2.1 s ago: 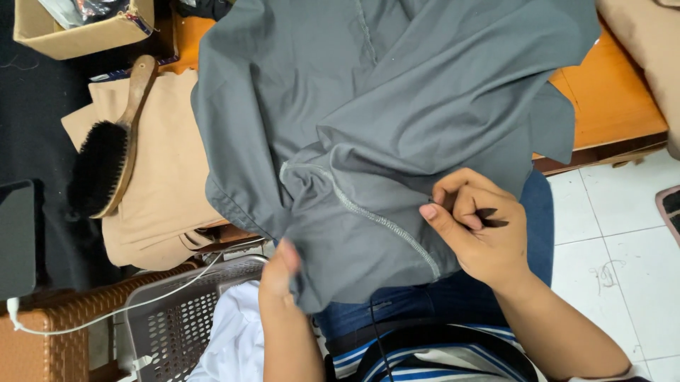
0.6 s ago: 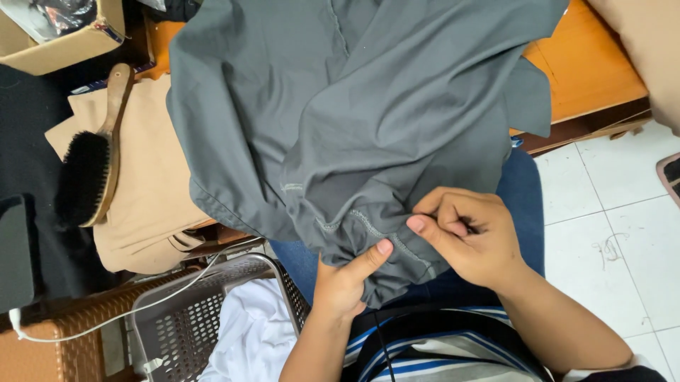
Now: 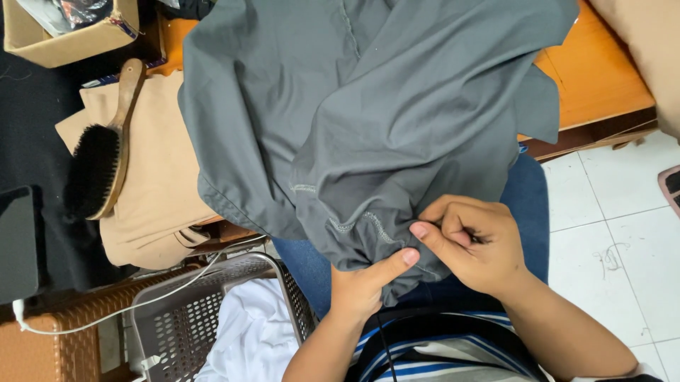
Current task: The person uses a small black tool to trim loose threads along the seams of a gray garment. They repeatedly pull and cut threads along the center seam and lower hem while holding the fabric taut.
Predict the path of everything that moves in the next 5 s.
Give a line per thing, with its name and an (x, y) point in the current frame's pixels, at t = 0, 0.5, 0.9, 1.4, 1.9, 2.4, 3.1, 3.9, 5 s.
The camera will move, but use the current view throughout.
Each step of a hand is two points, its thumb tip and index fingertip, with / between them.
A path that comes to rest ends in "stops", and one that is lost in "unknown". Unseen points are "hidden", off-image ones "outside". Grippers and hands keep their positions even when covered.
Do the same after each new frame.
gray shirt: (367, 127) (366, 129) (362, 132) (360, 136) (361, 140) (363, 141) (364, 138) (366, 134) (368, 134)
black thread snips: (473, 236) (469, 229) (493, 231) (485, 280) (484, 274) (483, 269) (489, 254) (489, 250) (506, 246)
left hand: (413, 249)/(396, 215) (404, 250)/(396, 212) (408, 250)/(388, 209) (418, 258)/(406, 222) (423, 260)/(410, 228) (424, 258)/(413, 228) (420, 257)/(408, 220) (355, 223)/(368, 211) (392, 247)/(377, 206)
right hand: (416, 225)/(468, 246) (414, 225)/(466, 237) (491, 243)/(482, 217) (446, 271)/(447, 267) (443, 267)/(444, 264) (446, 267)/(446, 267) (465, 276)/(457, 230) (450, 244)/(445, 227) (478, 247)/(472, 264)

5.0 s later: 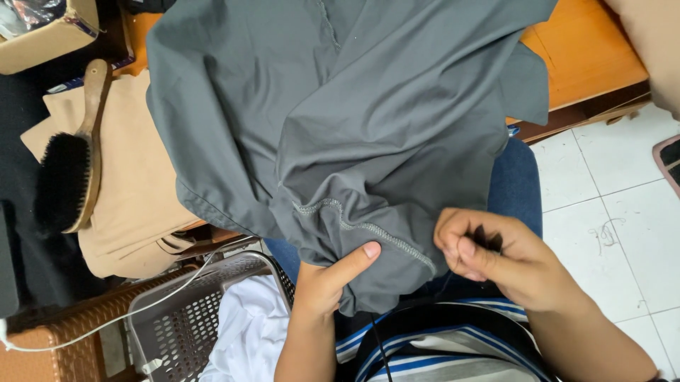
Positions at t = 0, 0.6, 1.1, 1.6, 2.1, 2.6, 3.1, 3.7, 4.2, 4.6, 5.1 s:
gray shirt: (342, 129) (352, 124) (356, 125) (349, 129) stops
black thread snips: (487, 241) (497, 231) (479, 273) (469, 241) (466, 269) (466, 266) (456, 263) (455, 249) (475, 249) (490, 261) (469, 313)
left hand: (374, 246)/(357, 204) (308, 218)/(261, 209) (422, 265)/(423, 252) (395, 250)/(399, 256) (397, 252)/(401, 262) (401, 254)/(401, 265) (379, 242)/(387, 245) (297, 319)/(289, 267) (401, 259)/(421, 255) (401, 252)/(411, 256) (422, 270)/(425, 267)
right hand: (458, 244)/(454, 261) (466, 216)/(456, 229) (450, 234)/(438, 252) (480, 258)/(451, 208) (424, 270)/(418, 265) (422, 270)/(417, 268) (414, 290)/(408, 258) (420, 246)/(422, 256) (459, 251)/(436, 224) (515, 252)/(463, 225) (446, 286)/(443, 297)

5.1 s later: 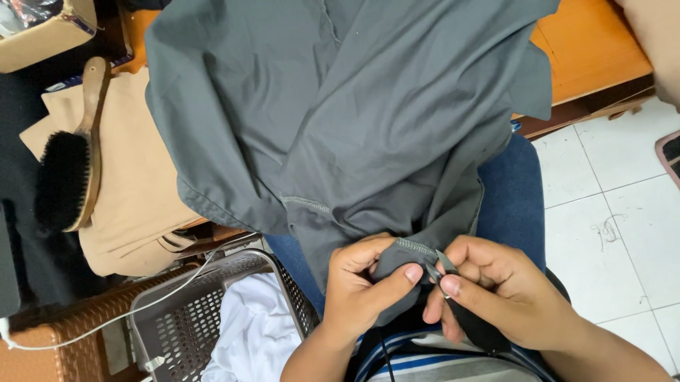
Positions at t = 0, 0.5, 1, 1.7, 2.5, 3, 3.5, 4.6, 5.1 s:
black thread snips: (467, 308) (461, 303) (458, 300) (459, 294) (458, 284) (498, 253) hidden (588, 245) (470, 233)
left hand: (420, 265)/(423, 262) (416, 264)/(420, 262) (417, 263)/(416, 260) (418, 263)/(416, 259) (412, 252)/(417, 256) (391, 246)/(375, 273) (404, 252)/(413, 258) (397, 242)/(398, 214) (387, 239)/(396, 215)
right hand: (444, 281)/(441, 292) (441, 279)/(438, 288) (439, 274)/(439, 285) (440, 271)/(442, 280) (442, 261)/(443, 269) (493, 225)/(489, 228) (415, 260)/(419, 250) (583, 307)/(553, 304) (430, 234)/(433, 239)

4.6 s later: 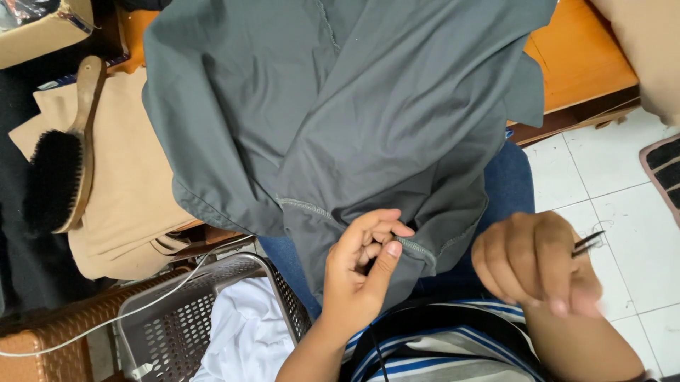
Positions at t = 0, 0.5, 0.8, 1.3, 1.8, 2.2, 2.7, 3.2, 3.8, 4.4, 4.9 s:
black thread snips: (582, 245) (467, 235) (465, 250) (487, 237) (499, 238) (479, 218) (462, 217) (477, 213) (434, 217) (460, 209) (468, 210)
left hand: (396, 243)/(398, 215) (387, 239)/(396, 216) (363, 235)/(354, 201) (287, 210)/(273, 194) (268, 203)/(259, 193) (433, 309)/(362, 248) (354, 209)/(357, 243) (351, 214)/(358, 243) (371, 259)/(329, 166) (305, 230)/(267, 255) (344, 260)/(302, 251)
right hand: (577, 304)/(549, 301) (429, 235)/(431, 241) (431, 271)/(423, 237) (445, 239)/(456, 237) (452, 242)/(468, 201) (424, 222)/(435, 189) (407, 222)/(430, 184) (425, 205)/(447, 191) (393, 219)/(404, 213) (432, 196)/(433, 198) (443, 190)/(443, 194)

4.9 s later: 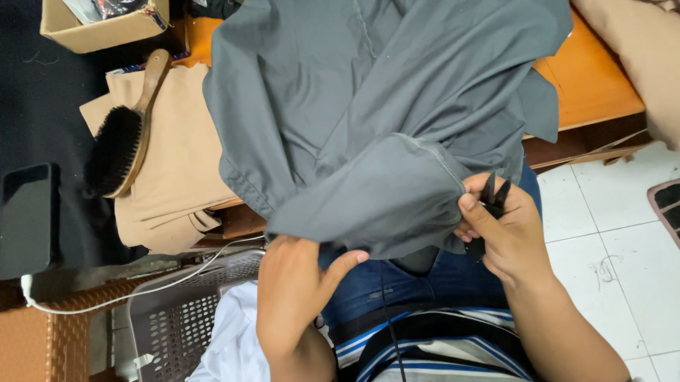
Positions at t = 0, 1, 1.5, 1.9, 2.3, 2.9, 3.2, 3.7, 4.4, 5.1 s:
gray shirt: (377, 125) (383, 122) (383, 122) (378, 117) (378, 119) (379, 116) (377, 111) (372, 112) (386, 114) (384, 116)
black thread snips: (484, 215) (521, 175) (512, 165) (521, 219) (448, 247) (489, 244) (452, 260) (472, 231) hidden hidden
left hand: (368, 255)/(327, 245) (284, 243)/(293, 248) (306, 221)/(316, 177) (380, 255)/(351, 184) (402, 257)/(389, 226) (411, 264)/(396, 229) (417, 268)/(404, 237) (409, 260)/(400, 232) (380, 230)/(387, 226) (377, 237)/(383, 236)
right hand: (463, 196)/(462, 201) (525, 136)/(525, 149) (482, 151)/(502, 114) (480, 199)/(493, 192) (405, 245)/(398, 245) (437, 234)/(438, 224) (427, 233)/(407, 247) (441, 229)/(425, 223) (411, 259)/(418, 244) (403, 253)/(411, 241)

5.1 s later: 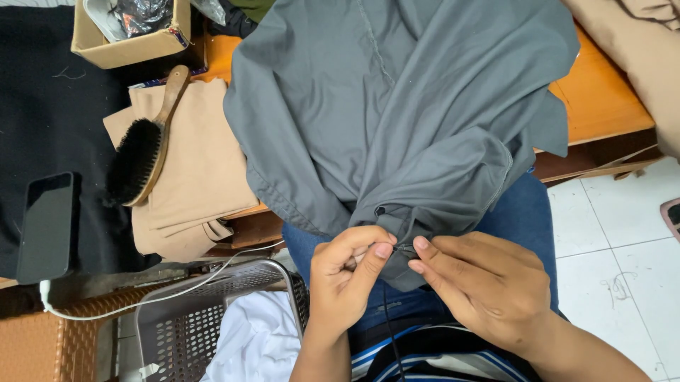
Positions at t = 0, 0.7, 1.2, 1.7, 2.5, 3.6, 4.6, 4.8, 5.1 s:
black thread snips: hidden hidden (461, 264) (478, 265) (472, 263) (474, 252) stops
left hand: (386, 245)/(393, 244) (390, 247)/(395, 246) (386, 244)/(393, 248) (415, 270)/(395, 227) (410, 271)/(412, 265) (400, 254)/(407, 258) (412, 266)/(410, 249) (416, 262)/(411, 256) (401, 254)/(404, 256)
right hand: (412, 261)/(420, 249) (412, 257)/(414, 248) (410, 282)/(422, 246) (429, 259)/(437, 260) (423, 265)/(439, 261) (429, 253)/(449, 255) stops

